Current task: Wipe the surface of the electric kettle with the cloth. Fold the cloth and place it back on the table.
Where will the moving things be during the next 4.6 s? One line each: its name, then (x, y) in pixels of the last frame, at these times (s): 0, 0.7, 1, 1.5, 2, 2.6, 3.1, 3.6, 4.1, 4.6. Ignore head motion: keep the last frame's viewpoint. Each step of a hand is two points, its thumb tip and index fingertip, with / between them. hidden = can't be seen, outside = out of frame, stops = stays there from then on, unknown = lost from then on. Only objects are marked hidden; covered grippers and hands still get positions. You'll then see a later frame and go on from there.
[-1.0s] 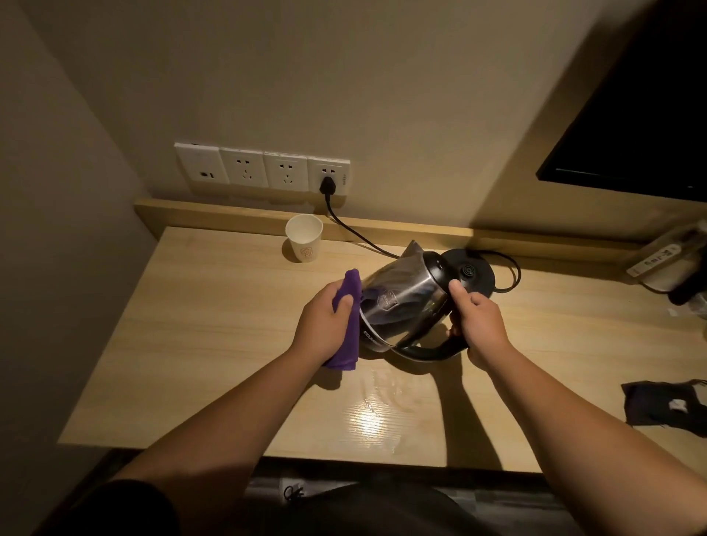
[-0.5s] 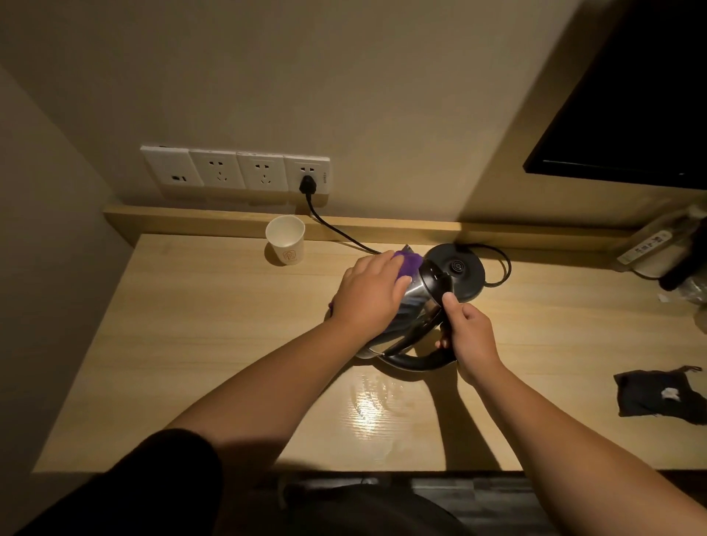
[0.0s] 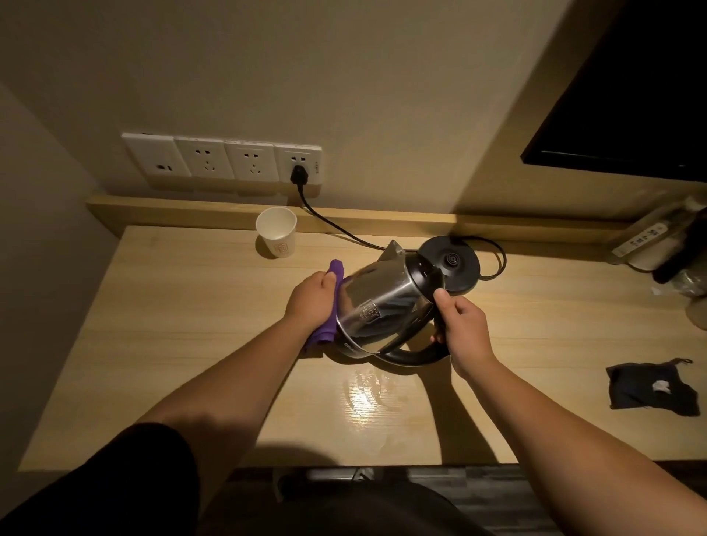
stainless steel electric kettle: (387, 303) (393, 305) (391, 300) (383, 297) (391, 293) (388, 290) (387, 290) (391, 296) (415, 302) (424, 300)
purple cloth: (330, 305) (366, 285) (365, 275) (367, 331) (354, 294) (349, 279) (372, 323) (313, 337) (328, 336) (324, 373)
left hand: (328, 272)/(335, 290) (365, 301)/(361, 274) (366, 282)/(359, 258) (346, 362)/(379, 327) (348, 269)/(346, 251) (347, 252)/(355, 260) (360, 362)/(373, 321) (302, 313)/(302, 298) (332, 312)/(336, 318) (336, 361)/(348, 342)
right hand: (437, 291)/(432, 313) (440, 296)/(424, 321) (437, 285)/(422, 316) (444, 283)/(419, 310) (446, 278)/(422, 301) (440, 275)/(421, 298) (444, 276)/(424, 297) (446, 267)/(443, 298) (446, 288)/(457, 287) (388, 300)/(389, 263)

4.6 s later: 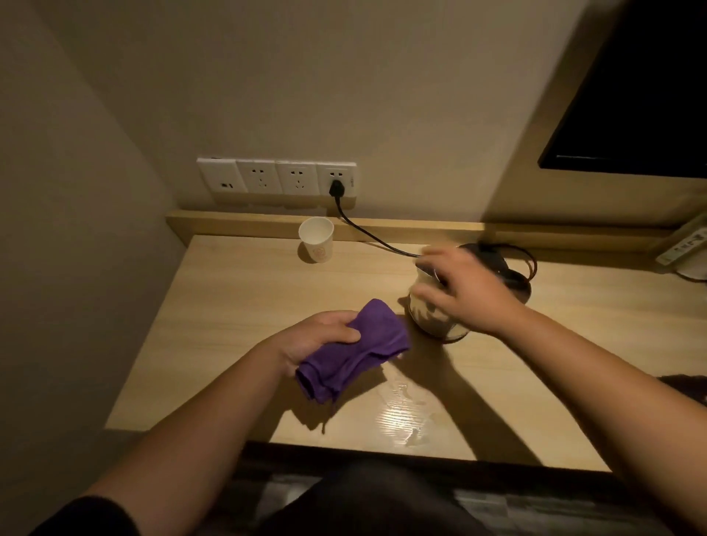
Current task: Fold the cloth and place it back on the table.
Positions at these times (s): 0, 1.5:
purple cloth: (353, 350) (297, 386)
left hand: (364, 338)/(376, 327) (266, 438)/(272, 390)
right hand: (410, 286)/(412, 257) (316, 439)/(333, 416)

